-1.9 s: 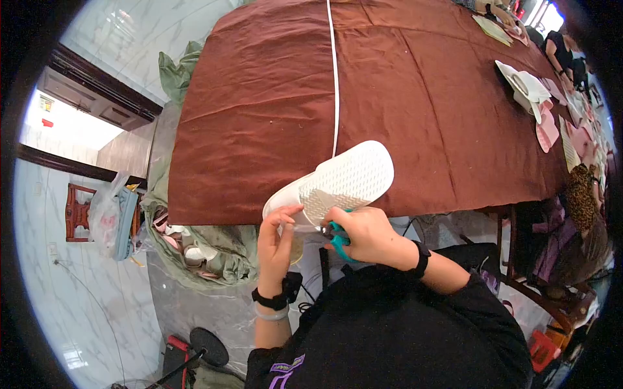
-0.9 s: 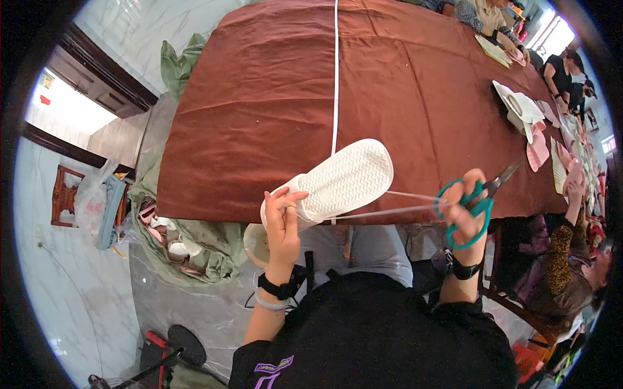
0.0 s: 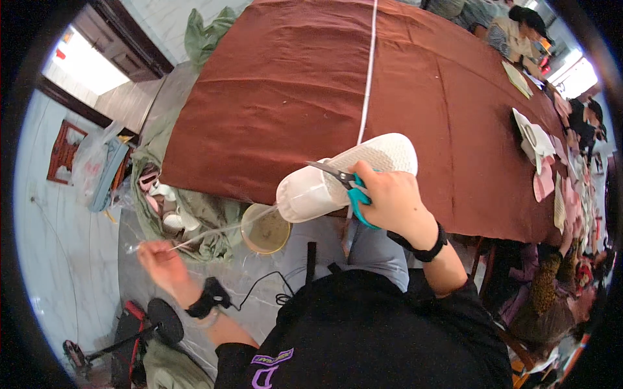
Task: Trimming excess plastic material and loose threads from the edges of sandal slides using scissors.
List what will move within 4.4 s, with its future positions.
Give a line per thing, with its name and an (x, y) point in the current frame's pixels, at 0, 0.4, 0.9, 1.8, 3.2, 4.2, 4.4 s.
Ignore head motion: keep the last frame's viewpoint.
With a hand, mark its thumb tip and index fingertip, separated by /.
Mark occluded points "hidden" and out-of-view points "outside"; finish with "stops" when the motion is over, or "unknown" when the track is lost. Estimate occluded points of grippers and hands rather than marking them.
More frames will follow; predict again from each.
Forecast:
teal-handled scissors: (352, 186) (360, 187) (360, 188) (436, 167) (539, 178) (467, 217) (465, 221)
pair of white slides: (344, 179) (341, 181) (340, 181) (345, 181) (546, 147) stops
clear plastic strip: (206, 234) (163, 286) (187, 228) hidden hidden hidden hidden
left hand: (142, 249)/(147, 248) (168, 282)/(168, 282) (189, 228)/(189, 228) (268, 208)/(270, 209) (235, 210)/(235, 201) (204, 215)/(201, 214) (204, 220)/(198, 216)
right hand: (359, 195)/(366, 180) (360, 194)/(358, 173) (353, 195)/(359, 173) (416, 163)/(428, 145) (546, 169)/(544, 163) (456, 209)/(461, 193) (452, 211)/(457, 194)

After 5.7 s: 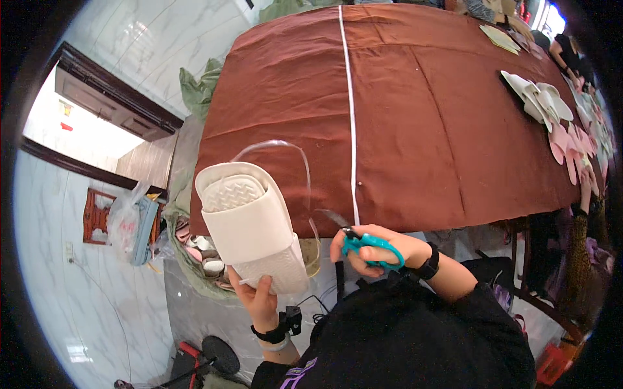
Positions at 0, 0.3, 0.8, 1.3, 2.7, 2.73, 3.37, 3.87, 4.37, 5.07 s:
teal-handled scissors: (360, 242) (416, 194) (419, 195) (422, 207) (453, 187) (453, 187) (429, 224) (505, 173) (550, 118) (545, 214)
pair of white slides: (251, 230) (280, 219) (374, 199) (381, 228) (386, 198) (386, 198) (386, 213) (488, 150) (540, 101) hidden
clear plastic strip: (292, 147) (323, 160) (334, 290) (341, 239) (299, 210) (303, 207) (344, 164) (311, 270) hidden hidden
left hand: (266, 277)/(228, 254) (284, 267)/(250, 241) (263, 249)/(282, 245) (317, 262)/(327, 255) (309, 261)/(305, 248) (310, 261)/(305, 248) (343, 242)/(333, 227) (251, 270)/(249, 265) (241, 286)/(231, 278) (211, 259)/(217, 265)
right hand: (364, 252)/(335, 258) (409, 206)/(385, 181) (396, 196)/(396, 170) (408, 203)/(393, 193) (430, 184)/(429, 163) (432, 181)/(430, 163) (407, 222)/(407, 195) (505, 144)/(489, 136) (544, 111)/(541, 104) (555, 198)/(551, 195)

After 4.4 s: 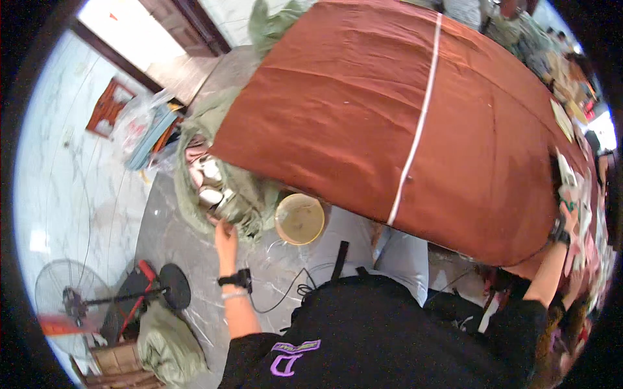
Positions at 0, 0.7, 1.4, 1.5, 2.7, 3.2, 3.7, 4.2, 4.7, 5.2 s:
teal-handled scissors: (569, 205) (534, 281) (534, 229) (526, 220) (388, 250) (420, 238) (410, 209) (356, 189) (286, 217) (298, 212)
pair of white slides: hidden (208, 201) (210, 213) (208, 216) (230, 176) (250, 169) (164, 219) (143, 304) (180, 274) (207, 235)
clear plastic strip: hidden hidden hidden hidden (309, 133) (327, 152) (329, 207) (306, 193) (267, 209) hidden
left hand: (230, 230)/(222, 219) (204, 191)/(207, 200) (208, 216)/(210, 217) (205, 226)/(205, 223) (229, 243)/(249, 200) (253, 230)/(242, 194) (178, 238)/(167, 223) (149, 308)/(143, 313) (184, 282)/(176, 283) (213, 257)/(194, 252)
right hand: (568, 197)/(568, 190) (548, 272)/(546, 268) (540, 217)/(535, 210) (530, 201)/(524, 192) (394, 234)/(351, 273) (391, 270)/(402, 224) (387, 212)/(401, 198) (334, 189)/(347, 175) (279, 226)/(278, 205) (289, 219)/(291, 200)

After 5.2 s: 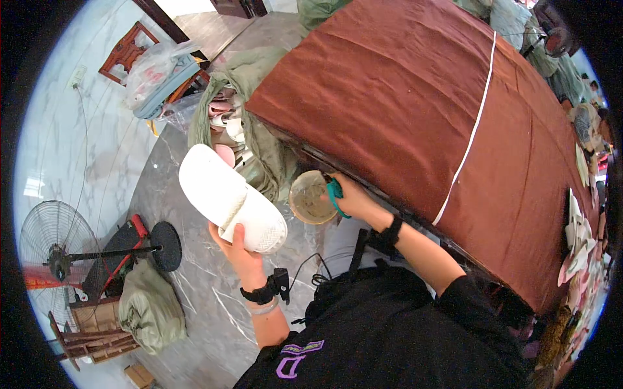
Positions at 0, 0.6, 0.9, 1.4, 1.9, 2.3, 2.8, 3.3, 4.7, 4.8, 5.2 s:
teal-handled scissors: (334, 192) (540, 247) (564, 254) (542, 315) (543, 296) (511, 226) (458, 252) (440, 254) (473, 241) (475, 229) (481, 215)
pair of white slides: (232, 199) (541, 206) (548, 201) (557, 195) stops
pair of white slides: (234, 129) (234, 129) (234, 129) (227, 113) (216, 106) (198, 153) (490, 227) (527, 235) (527, 219) (523, 220) (505, 217)
clear plastic strip: hidden hidden hidden hidden hidden hidden (348, 162) (404, 184) (392, 176) (394, 177) (444, 202)
left hand: (237, 226)/(212, 216) (350, 211)/(347, 177) (239, 165)/(237, 161) (237, 131)/(235, 123) (216, 139)/(212, 128) (188, 191)/(187, 175) (288, 204)/(312, 174) (357, 224)/(352, 196) (345, 220)/(329, 186) (345, 221)/(328, 186) (332, 215)/(312, 180)
right hand: (323, 197)/(329, 177) (544, 238)/(545, 221) (555, 244)/(563, 235) (551, 307)/(553, 298) (553, 288)/(554, 279) (520, 218)/(509, 207) (440, 264)/(440, 228) (428, 257)/(441, 237) (465, 259)/(450, 229) (453, 250)/(456, 221) (467, 213)/(476, 201)

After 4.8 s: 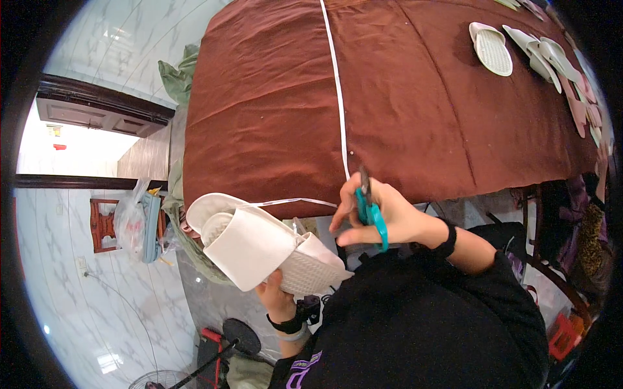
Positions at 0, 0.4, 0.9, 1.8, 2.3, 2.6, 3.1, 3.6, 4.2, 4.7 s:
teal-handled scissors: (368, 204) (366, 183) (347, 193) (275, 236) (385, 221) (549, 135) (540, 111) (521, 139) (509, 157) (498, 156)
pair of white slides: (265, 247) (253, 253) (203, 309) (217, 306) (306, 252) (541, 66) hidden hidden hidden hidden
clear plastic strip: (294, 200) (308, 212) (323, 200) hidden hidden hidden hidden hidden hidden hidden
left hand: (271, 268)/(251, 248) (263, 268)/(239, 252) (201, 315)/(202, 300) (228, 312)/(226, 305) (296, 253)/(281, 224) (309, 252)/(287, 223) (242, 267)/(241, 262) (239, 264)/(238, 263) (238, 270)/(226, 279) (240, 287)/(234, 289)
right hand: (346, 248)/(339, 214) (340, 201)/(354, 173) (324, 220)/(325, 191) (269, 249)/(266, 235) (364, 251)/(365, 211) (538, 118)/(541, 113) (543, 88)/(526, 81) (527, 118)/(507, 107) (507, 132)/(492, 126) (494, 136)/(480, 130)

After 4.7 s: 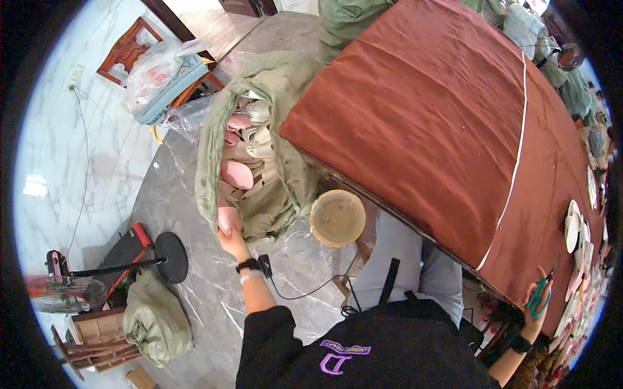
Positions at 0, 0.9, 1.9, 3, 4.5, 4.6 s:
teal-handled scissors: (541, 291) (452, 302) (508, 235) (376, 312) (497, 291) (516, 297)
pair of pink slides: (229, 219) (341, 178) (398, 272) (221, 280) (457, 301) (496, 295)
clear plastic strip: hidden (443, 177) (501, 242) (439, 245) hidden hidden
left hand: (232, 227)/(222, 224) (305, 313)/(303, 252) (352, 311)/(347, 268) (237, 305)/(228, 287) (430, 303)/(417, 265) (483, 293)/(481, 242)
right hand: (551, 280)/(541, 268) (469, 298)/(407, 306) (505, 242)/(497, 224) (378, 329)/(367, 310) (484, 300)/(492, 276) (508, 300)/(514, 280)

